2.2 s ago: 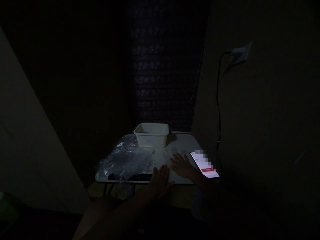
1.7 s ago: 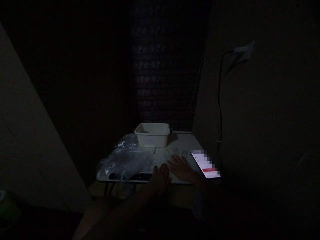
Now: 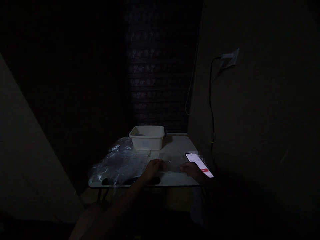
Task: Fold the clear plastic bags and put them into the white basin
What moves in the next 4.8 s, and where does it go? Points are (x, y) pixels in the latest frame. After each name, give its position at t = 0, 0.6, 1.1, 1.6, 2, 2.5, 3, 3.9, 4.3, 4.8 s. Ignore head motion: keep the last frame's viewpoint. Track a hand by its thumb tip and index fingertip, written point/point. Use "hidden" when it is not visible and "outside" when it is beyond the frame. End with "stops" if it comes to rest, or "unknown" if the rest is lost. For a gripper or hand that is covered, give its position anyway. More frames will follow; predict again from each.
small clear plastic bag: (172, 163) (170, 164) (169, 166) (169, 167) stops
left hand: (162, 159)/(165, 164) (163, 167)/(163, 171) (160, 169)/(161, 170) unknown
right hand: (181, 168)/(180, 169) (178, 161)/(179, 163) (180, 169)/(180, 166) (180, 169)/(178, 164) (180, 170)/(177, 162) (179, 171)/(176, 163) (171, 174)/(167, 166) (167, 170)/(165, 163) (172, 168)/(171, 160) (168, 171)/(166, 163)

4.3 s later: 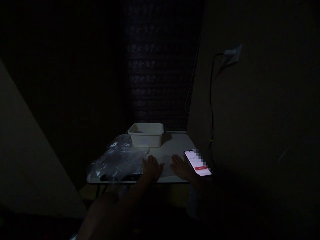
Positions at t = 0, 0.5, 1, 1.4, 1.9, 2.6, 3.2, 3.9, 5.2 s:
small clear plastic bag: (166, 166) (166, 166) (170, 168) (168, 164) (170, 158) (164, 161) (165, 161) (164, 160) (166, 168)
left hand: (163, 165)/(156, 157) (165, 169)/(162, 160) (169, 170)/(167, 164) (170, 176)/(170, 178) (164, 155)/(166, 158) (157, 155)/(157, 155) stops
right hand: (170, 166)/(170, 158) (166, 168)/(165, 160) (173, 156)/(174, 149) (175, 153)/(174, 146) (186, 144)/(181, 147) (174, 156)/(171, 156) (175, 155)/(173, 154) (175, 157)/(172, 154) (180, 165)/(178, 157)

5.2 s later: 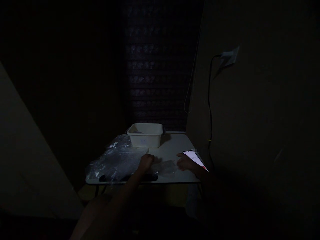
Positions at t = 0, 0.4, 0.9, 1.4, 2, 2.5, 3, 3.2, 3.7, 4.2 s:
right hand: (178, 165)/(177, 157) (177, 175)/(179, 173) (175, 176)/(178, 174) (178, 172)/(180, 171) (179, 171)/(180, 171) (182, 158)/(180, 159) (164, 174)/(161, 165) (168, 172)/(166, 164) (174, 166)/(174, 159) (178, 161)/(176, 156)

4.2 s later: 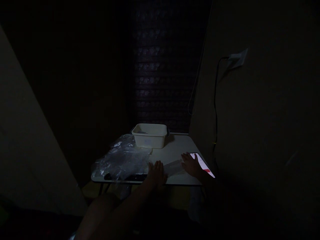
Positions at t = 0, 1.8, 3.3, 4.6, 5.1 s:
small clear plastic bag: (173, 168) (169, 171) (172, 162) (173, 168) (171, 173)
right hand: (182, 163)/(181, 157) (172, 178)/(171, 178) (175, 160)/(174, 160) (178, 166)/(175, 161) (171, 178)/(169, 167)

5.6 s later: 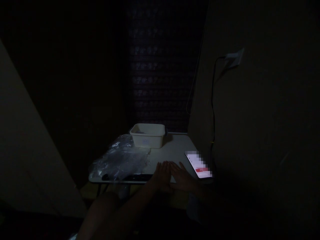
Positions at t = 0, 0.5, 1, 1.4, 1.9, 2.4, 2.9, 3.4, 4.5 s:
left hand: (175, 190)/(171, 165) (176, 192)/(170, 167) (174, 188)/(169, 165) (173, 185)/(171, 167) (173, 184)/(170, 167) (171, 179)/(169, 164) (173, 181)/(171, 167) (174, 184)/(171, 167) (170, 190)/(173, 177)
right hand: (169, 186)/(167, 166) (169, 188)/(168, 167) (171, 190)/(169, 164) (171, 189)/(168, 166) (171, 189)/(169, 166) (173, 191)/(171, 164) (173, 189)/(170, 167) (173, 188)/(170, 166) (175, 165)/(174, 164)

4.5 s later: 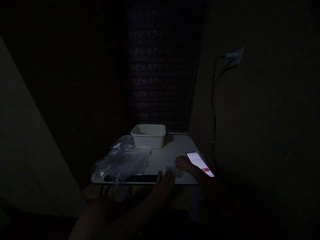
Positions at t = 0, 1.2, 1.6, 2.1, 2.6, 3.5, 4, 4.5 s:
small clear plastic bag: (174, 171) (164, 154) (165, 154) (162, 150) (160, 149) (167, 131) (155, 140) (154, 145)
left hand: (172, 190)/(175, 177) (163, 158)/(163, 154) (162, 154)/(162, 154) (164, 158)/(163, 156) (162, 153)/(161, 152) (141, 142)/(144, 136) (141, 150)/(142, 151) (140, 153)/(142, 153)
right hand: (177, 165)/(175, 164) (165, 156)/(164, 153) (165, 153)/(164, 151) (164, 150)/(165, 151) (165, 148)/(166, 149) (173, 131)/(171, 132) (159, 136)/(157, 137) (156, 141)/(154, 141)

